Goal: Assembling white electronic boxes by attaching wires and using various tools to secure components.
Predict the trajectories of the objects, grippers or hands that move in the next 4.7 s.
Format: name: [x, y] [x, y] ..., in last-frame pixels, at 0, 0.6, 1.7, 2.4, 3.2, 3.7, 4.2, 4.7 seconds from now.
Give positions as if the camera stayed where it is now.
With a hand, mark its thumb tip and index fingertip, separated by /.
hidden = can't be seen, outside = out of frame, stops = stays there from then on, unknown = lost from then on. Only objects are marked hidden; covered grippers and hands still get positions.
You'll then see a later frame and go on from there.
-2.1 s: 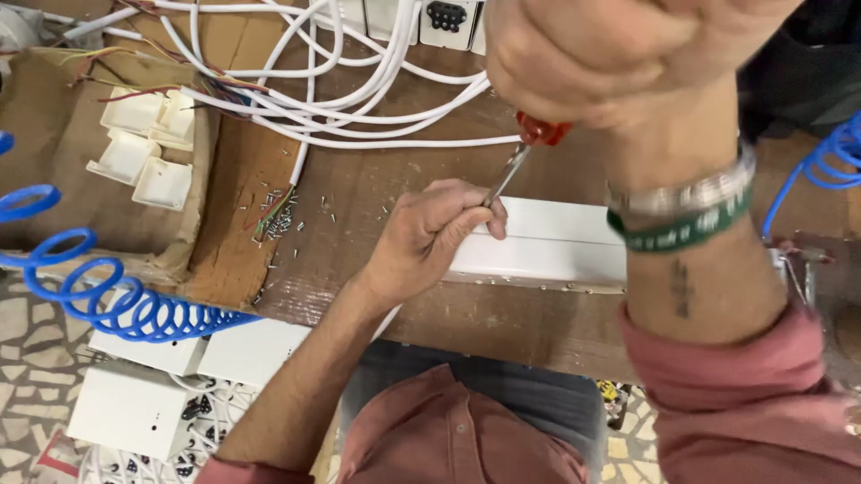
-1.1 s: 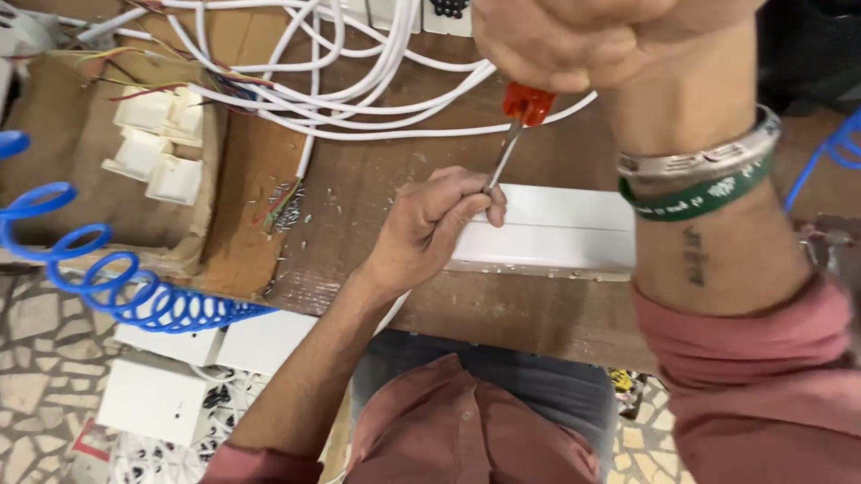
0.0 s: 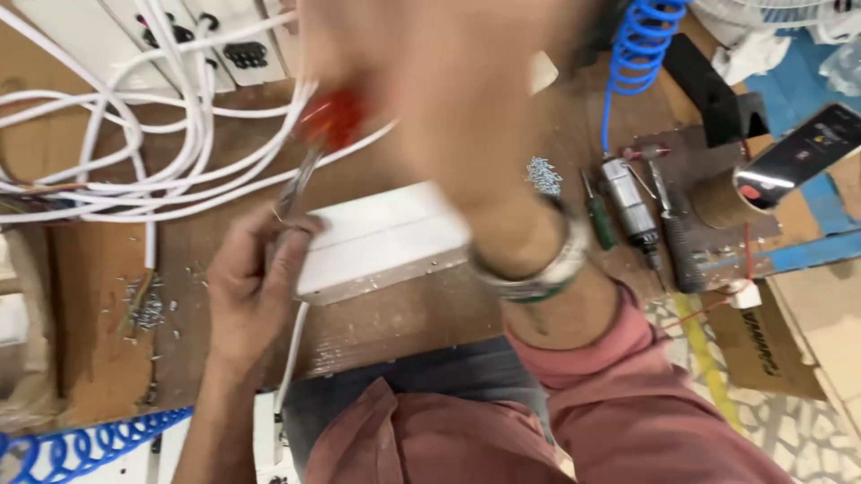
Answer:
white electronic box with cable: [404, 237] [422, 279] [410, 302] [389, 287] [373, 248] [370, 253] [337, 251] [344, 253]
red-handled screwdriver: [327, 129] [498, 213] [518, 238] stops
red-tipped mallet: [669, 215] [669, 215] [669, 215] [669, 215] [669, 215] [664, 202] [536, 302] [517, 285]
left hand: [300, 237]/[302, 221] [308, 310]/[291, 271] [338, 395]/[257, 311] [341, 336]/[267, 268] [369, 300]/[302, 225] [375, 292]/[308, 225] [409, 267]/[325, 210] [412, 271]/[333, 213]
right hand: [353, 24]/[346, 35] [583, 236]/[579, 243] [488, 327]/[474, 265] [487, 237]/[476, 203] [537, 176]/[512, 163] [669, 227]/[696, 223] [536, 314]/[529, 328] [506, 308]/[504, 323]

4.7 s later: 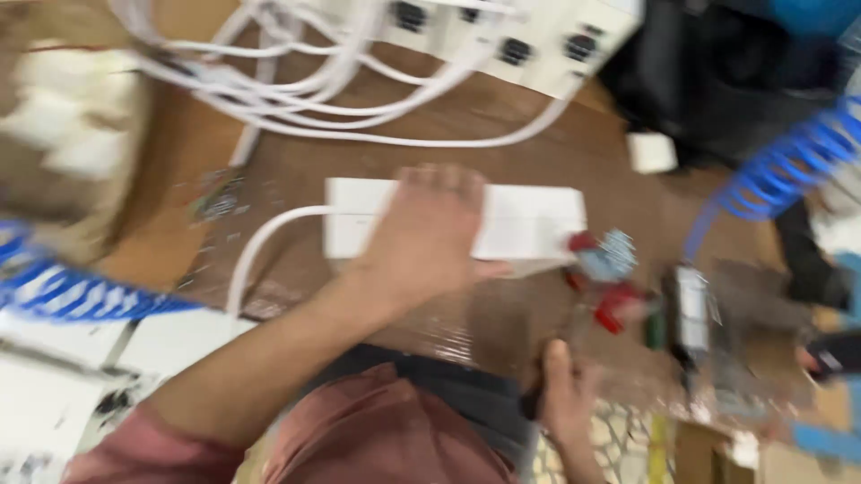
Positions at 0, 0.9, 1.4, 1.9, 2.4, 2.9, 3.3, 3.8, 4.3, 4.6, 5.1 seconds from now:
white electronic box with cable: [455, 225] [432, 225] [430, 221] [435, 215] [464, 225] [441, 231] [441, 230] [433, 230] [437, 224] stops
red-tipped mallet: [574, 327] [322, 135] [320, 155] [291, 147] [630, 147] [546, 331] [563, 343] [733, 327] [723, 324] stops
left hand: [510, 270]/[463, 184] [490, 264]/[431, 185] [491, 262]/[430, 180] [494, 255]/[427, 180] [507, 272]/[457, 183] [525, 270]/[486, 195] [528, 267]/[487, 188] [528, 268]/[473, 200] [528, 265]/[485, 179] stops
right hand: [554, 343]/[542, 355] [387, 112]/[337, 91] [404, 127]/[351, 113] [393, 132]/[359, 109] [597, 202]/[584, 209] [553, 348]/[522, 374] [556, 341]/[530, 365] [702, 340]/[718, 337] [629, 282]/[638, 269] [609, 276]/[615, 266] [619, 270]/[624, 264]

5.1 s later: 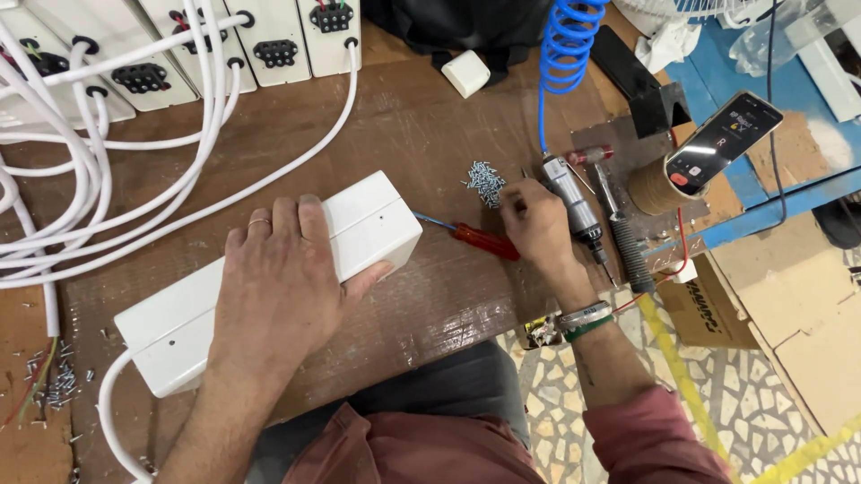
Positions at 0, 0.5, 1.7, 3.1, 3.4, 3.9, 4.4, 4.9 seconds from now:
white electronic box with cable: [269, 282] [272, 278] [294, 276] [299, 275] [298, 274] [296, 276] [267, 290] [270, 289]
small silver screw: hidden hidden [399, 217] [392, 216] [393, 221] [392, 221] [384, 222] [375, 223]
left hand: [387, 266]/[301, 212] [392, 257]/[307, 199] [390, 273]/[315, 208] [392, 272]/[317, 205] [394, 270]/[321, 205] [393, 269]/[324, 216] [387, 268]/[310, 213] [390, 271]/[311, 216]
right hand: [502, 202]/[504, 194] [452, 193]/[447, 182] [399, 231]/[385, 206] [390, 228]/[394, 215] [394, 231]/[384, 212] [396, 233]/[384, 207] [378, 224]/[361, 188] [376, 224]/[370, 190]

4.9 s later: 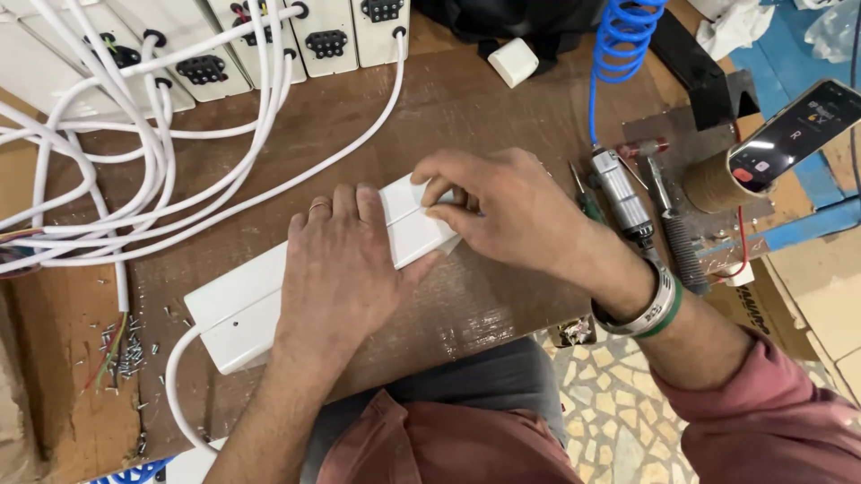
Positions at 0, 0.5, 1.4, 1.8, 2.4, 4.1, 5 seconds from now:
red-handled screwdriver: hidden hidden [527, 228] [638, 149] [508, 71] [468, 110] [432, 152]
left hand: [439, 258]/[361, 203] [444, 256]/[361, 198] [444, 248]/[360, 199] [442, 244]/[399, 181] [419, 217]/[420, 205] [430, 209]/[428, 196] [432, 209]/[433, 196]
right hand: [429, 210]/[425, 175] [432, 212]/[447, 180] [545, 248]/[555, 222] [713, 74]/[668, 83] outside outside/[585, 18] outside/[433, 59]

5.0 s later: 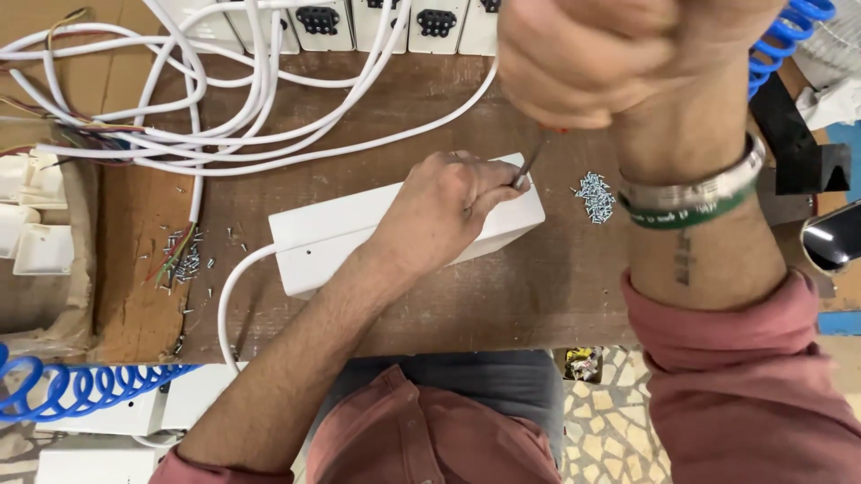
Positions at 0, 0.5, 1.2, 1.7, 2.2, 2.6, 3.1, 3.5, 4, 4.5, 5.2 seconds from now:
white electronic box with cable: [406, 225] [406, 227] [408, 233] [385, 251] [396, 233] [396, 235] [398, 236] [397, 235] [400, 237] [398, 236] [407, 232]
red-handled screwdriver: [554, 129] [537, 126] [555, 100] [586, 219] [542, 256] stops
silver pneumatic screwdriver with blue hose: [691, 229] [691, 229] [691, 229] [691, 229] [682, 220] [758, 160] [555, 42] [548, 50] [530, 60] [527, 66] [531, 112]
small silver screw: [517, 184] [512, 186] [511, 191] [507, 202] [507, 202] [507, 202] [501, 200] [496, 201] [500, 201] [502, 197] hidden
left hand: [516, 194]/[517, 182] [514, 193]/[515, 181] [502, 195]/[510, 176] [480, 209]/[492, 171] [487, 203]/[483, 178] [496, 206]/[496, 189] [492, 206]/[495, 198] [490, 206]/[491, 201] [491, 205]/[492, 195] [492, 204]/[493, 197] [492, 196]/[492, 181]
right hand: outside/[589, 35] outside/[612, 14] outside/[567, 54] [625, 217]/[596, 214] [647, 234]/[700, 223] [766, 149]/[722, 157] [484, 92]/[482, 41] [480, 98]/[465, 57] [465, 113]/[457, 69] [469, 114]/[462, 69] [489, 174]/[452, 129]

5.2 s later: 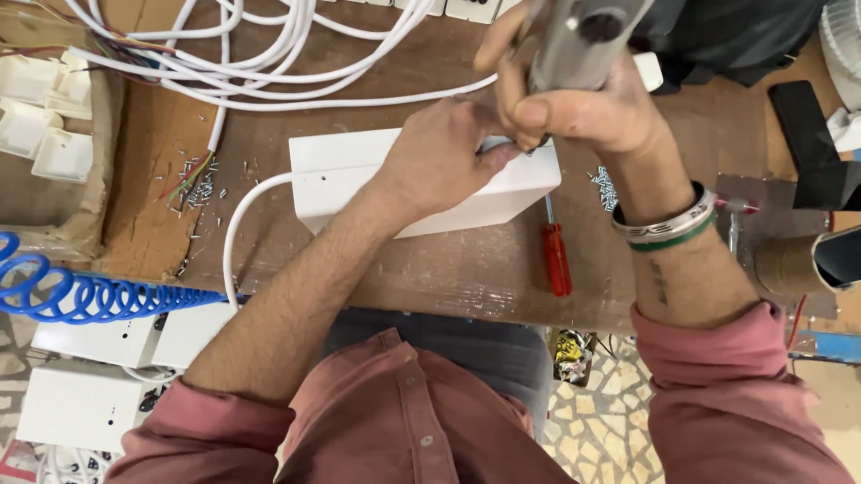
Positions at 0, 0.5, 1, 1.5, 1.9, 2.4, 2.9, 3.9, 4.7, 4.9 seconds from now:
white electronic box with cable: [425, 181] [423, 180] [420, 180] [423, 182] [422, 183] [425, 181] [421, 182] [415, 173] [400, 203] [400, 203]
silver pneumatic screwdriver with blue hose: [581, 51] [570, 57] [597, 54] [592, 59] [601, 50] [605, 54] [604, 49] [780, 58] [821, 295] [822, 278]
left hand: [517, 156]/[518, 142] [511, 207]/[494, 151] [507, 209]/[496, 142] [511, 210]/[496, 151] [507, 215]/[497, 149] [512, 213]/[495, 151] [512, 214]/[499, 145] [514, 198]/[512, 112] [586, 221]/[583, 222] [586, 222]/[583, 223]
right hand: [528, 110]/[495, 63] [502, 110]/[506, 68] [514, 114]/[530, 77] [507, 116]/[522, 77] [516, 112]/[524, 63] [515, 114]/[523, 64] [516, 113]/[528, 67] [702, 57]/[715, 44] [760, 283]/[773, 268] [762, 272]/[779, 251]

